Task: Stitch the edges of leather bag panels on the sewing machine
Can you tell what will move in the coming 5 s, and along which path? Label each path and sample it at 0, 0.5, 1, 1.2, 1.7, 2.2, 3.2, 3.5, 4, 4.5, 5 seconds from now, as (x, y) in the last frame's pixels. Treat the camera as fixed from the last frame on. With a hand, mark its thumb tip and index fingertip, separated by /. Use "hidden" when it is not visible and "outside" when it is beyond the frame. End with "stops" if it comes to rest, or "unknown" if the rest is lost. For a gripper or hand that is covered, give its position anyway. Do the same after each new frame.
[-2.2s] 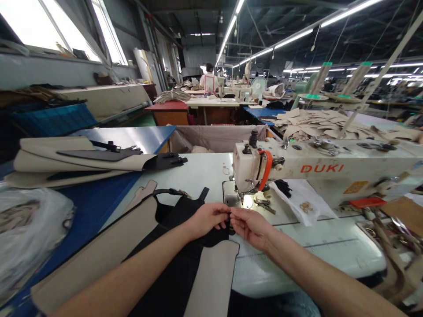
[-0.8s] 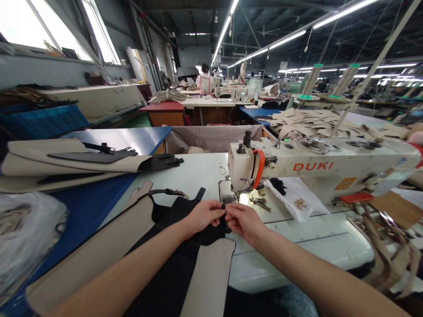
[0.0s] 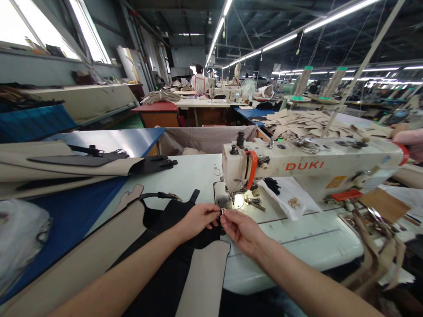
black and beige leather bag panel: (162, 265) (161, 263) (162, 262) (162, 261) (162, 262) (163, 261) (161, 268) (161, 271) (161, 268) (165, 243) (166, 247)
small metal ring: (222, 211) (223, 212) (224, 213) (225, 211) (222, 215) (225, 213) (221, 215) (220, 216) (221, 217) (221, 220) (217, 219)
left hand: (223, 215)/(223, 217) (223, 216)/(222, 217) (223, 216)/(222, 218) (223, 216)/(221, 218) (221, 218)/(221, 219) (222, 218)/(221, 219) (222, 218)/(222, 221) (221, 214)/(221, 220) (220, 219)/(221, 221) (217, 222)/(219, 223) (214, 219)/(215, 218)
right hand: (224, 212)/(227, 213) (223, 210)/(226, 213) (225, 212)/(226, 215) (226, 210)/(228, 213) (224, 218)/(223, 224) (229, 218)/(226, 223) (219, 218)/(221, 216) (219, 215)/(220, 216) (225, 218)/(221, 214) (228, 225)/(224, 225) (222, 223)/(221, 219)

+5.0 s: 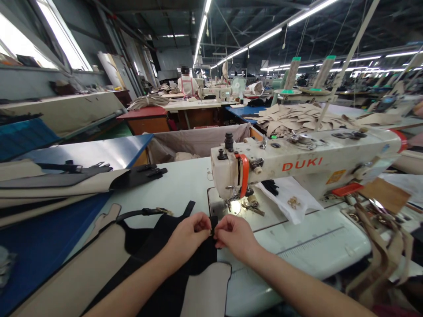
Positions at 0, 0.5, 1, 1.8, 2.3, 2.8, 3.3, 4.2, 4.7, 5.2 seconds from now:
black and beige leather bag panel: (153, 275) (151, 288) (151, 289) (154, 290) (151, 293) (151, 294) (151, 292) (151, 288) (179, 269) (180, 267)
small metal ring: (212, 232) (209, 229) (209, 227) (210, 224) (208, 222) (209, 222) (208, 224) (204, 219) hidden hidden
left hand: (209, 232)/(210, 231) (204, 229)/(212, 231) (209, 230)/(210, 233) (210, 225)/(208, 226) (210, 220)/(207, 220) (211, 221)/(207, 220) (211, 222)/(208, 222) (207, 217)/(202, 217) (220, 219)/(220, 221) (220, 218)/(221, 222)
right hand: (218, 235)/(217, 232) (215, 233)/(215, 224) (223, 234)/(219, 231) (237, 257)/(223, 255) (229, 282)/(218, 286) (223, 286)/(208, 262) outside unknown

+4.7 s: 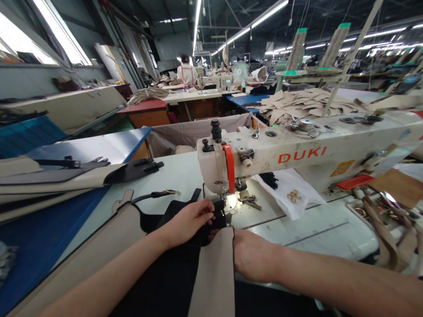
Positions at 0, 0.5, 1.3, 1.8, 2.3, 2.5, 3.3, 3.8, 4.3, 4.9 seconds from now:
black and beige leather bag panel: (168, 266) (169, 264) (171, 255) (173, 250) (173, 250) (173, 251) (173, 252) (173, 251) (172, 248) (173, 240)
left hand: (213, 215)/(212, 217) (212, 214)/(214, 218) (217, 208)/(218, 213) (220, 209)/(221, 214) (221, 212)/(224, 217) (222, 211)/(223, 216) (219, 212)/(221, 212) (215, 213)/(221, 208) (212, 214)/(216, 208) (210, 213)/(216, 208)
right hand: (221, 256)/(212, 261) (227, 250)/(222, 232) (222, 250)/(214, 227) (222, 250)/(217, 235) (221, 251)/(217, 234) (221, 254)/(219, 238) (222, 246)/(221, 230) (223, 247)/(220, 230) (222, 247)/(219, 228) (221, 248)/(218, 225)

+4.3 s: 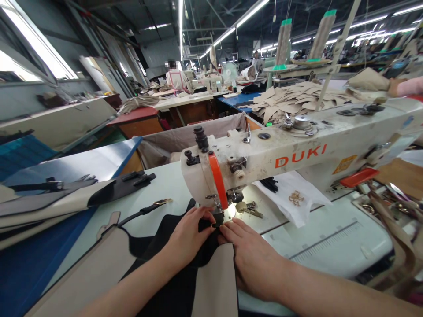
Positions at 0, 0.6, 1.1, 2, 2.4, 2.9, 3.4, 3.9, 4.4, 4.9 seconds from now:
black and beige leather bag panel: (166, 276) (166, 266) (166, 275) (166, 279) (167, 280) (165, 283) (165, 286) stops
left hand: (209, 228)/(213, 221) (207, 228)/(214, 221) (217, 225)/(220, 233) (220, 225)/(222, 232) (219, 225)/(222, 231) (220, 226)/(222, 232) (221, 227)/(223, 231) (220, 228)/(222, 232) (219, 229)/(222, 230) (217, 224)/(223, 229)
right hand: (222, 267)/(219, 243) (221, 268)/(217, 240) (222, 267)/(218, 241) (224, 270)/(221, 257) (224, 271)/(222, 258) (224, 260)/(224, 256) (223, 251)/(221, 246) (222, 249)/(222, 246) (222, 248)/(222, 247) (224, 240)/(225, 241)

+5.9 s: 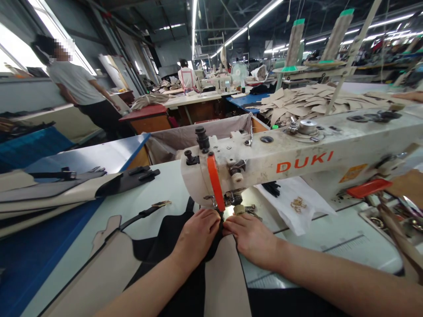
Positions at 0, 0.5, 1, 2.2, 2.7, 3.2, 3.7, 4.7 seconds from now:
black and beige leather bag panel: (170, 273) (170, 272) (174, 263) (175, 269) (176, 276) (177, 270) (176, 269) (177, 263)
left hand: (219, 219)/(221, 226) (218, 218)/(223, 224) (220, 214)/(224, 217) (218, 213)/(223, 215) (218, 224)/(225, 215) (216, 224)/(225, 218) (218, 223)/(225, 221) (219, 220)/(226, 216)
right hand: (227, 234)/(227, 237) (224, 234)/(226, 235) (228, 229)/(224, 227) (230, 232)/(228, 230) (229, 240)/(226, 235) stops

